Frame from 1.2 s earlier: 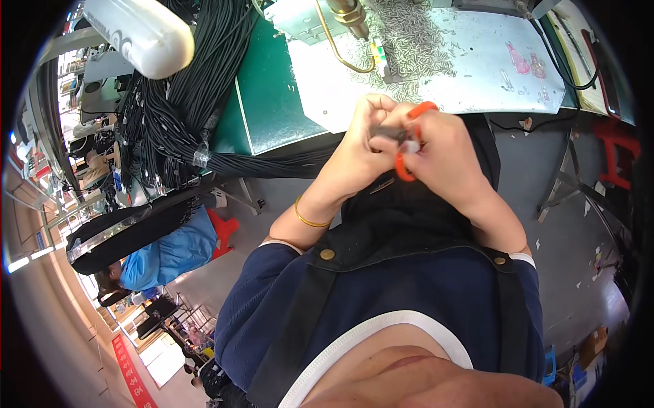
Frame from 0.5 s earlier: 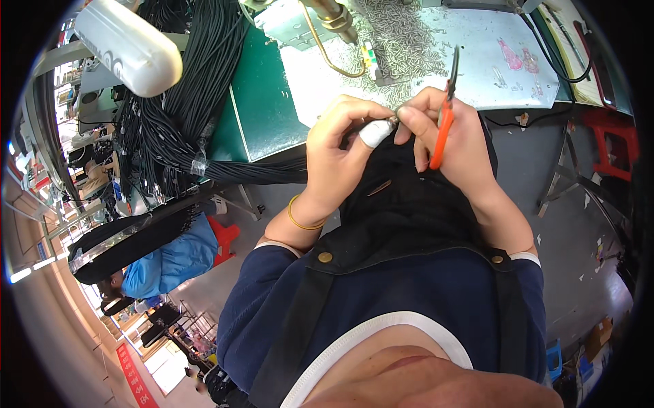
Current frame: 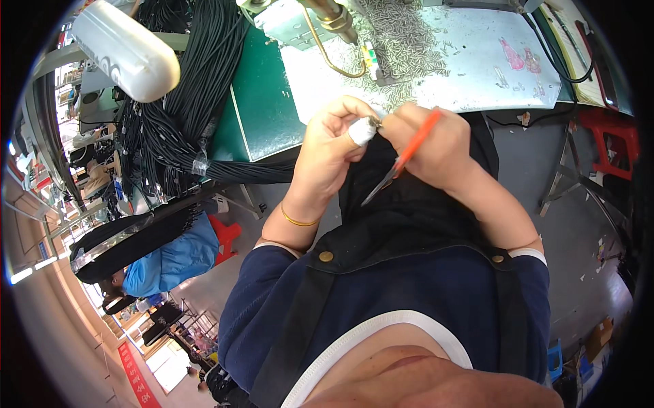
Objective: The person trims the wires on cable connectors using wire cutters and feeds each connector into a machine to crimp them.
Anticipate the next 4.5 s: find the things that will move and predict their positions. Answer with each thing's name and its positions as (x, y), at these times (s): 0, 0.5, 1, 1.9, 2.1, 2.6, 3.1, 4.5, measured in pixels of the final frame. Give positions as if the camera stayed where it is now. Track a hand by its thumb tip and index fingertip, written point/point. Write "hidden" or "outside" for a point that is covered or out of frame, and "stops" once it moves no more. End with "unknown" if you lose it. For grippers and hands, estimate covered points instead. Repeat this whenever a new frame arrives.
orange-handled cutters: (403, 159) (406, 144) (425, 137) (431, 132) (428, 123) (422, 132) (430, 137) (418, 144)
black cable with metal connector: (376, 124) (371, 126) (384, 120) (384, 123) (386, 120) (381, 110) stops
left hand: (367, 123)/(364, 116) (382, 134)/(377, 122) (371, 122)/(377, 120) (379, 138)/(374, 124) (379, 137)/(375, 125) (374, 132)/(372, 118) (372, 132)/(370, 119) (376, 123)/(374, 109)
right hand: (380, 131)/(396, 134) (391, 128)/(395, 120) (398, 115)/(397, 120) (392, 120)/(396, 124) (391, 117)/(391, 126) (388, 115)/(395, 117) (394, 126)/(396, 118) (390, 154)/(419, 141)

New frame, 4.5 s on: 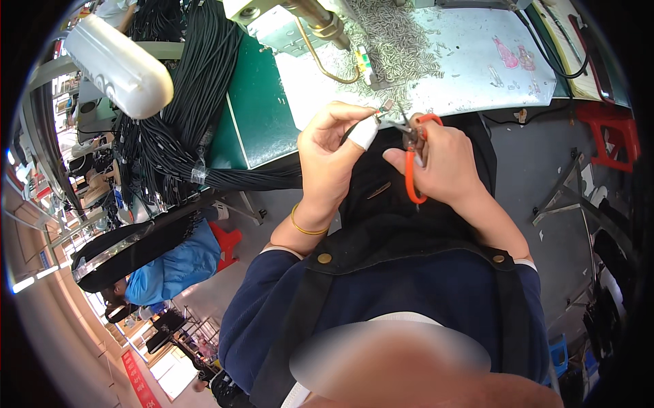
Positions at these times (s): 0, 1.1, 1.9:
orange-handled cutters: (415, 146) (412, 64) (387, 52)
black cable with metal connector: (380, 113) (357, 70) (354, 67)
left hand: (372, 127)/(369, 113) (344, 69)/(346, 60) (347, 76)/(339, 67)
right hand: (387, 157)/(415, 143) (385, 67)/(395, 77) (370, 62)/(375, 69)

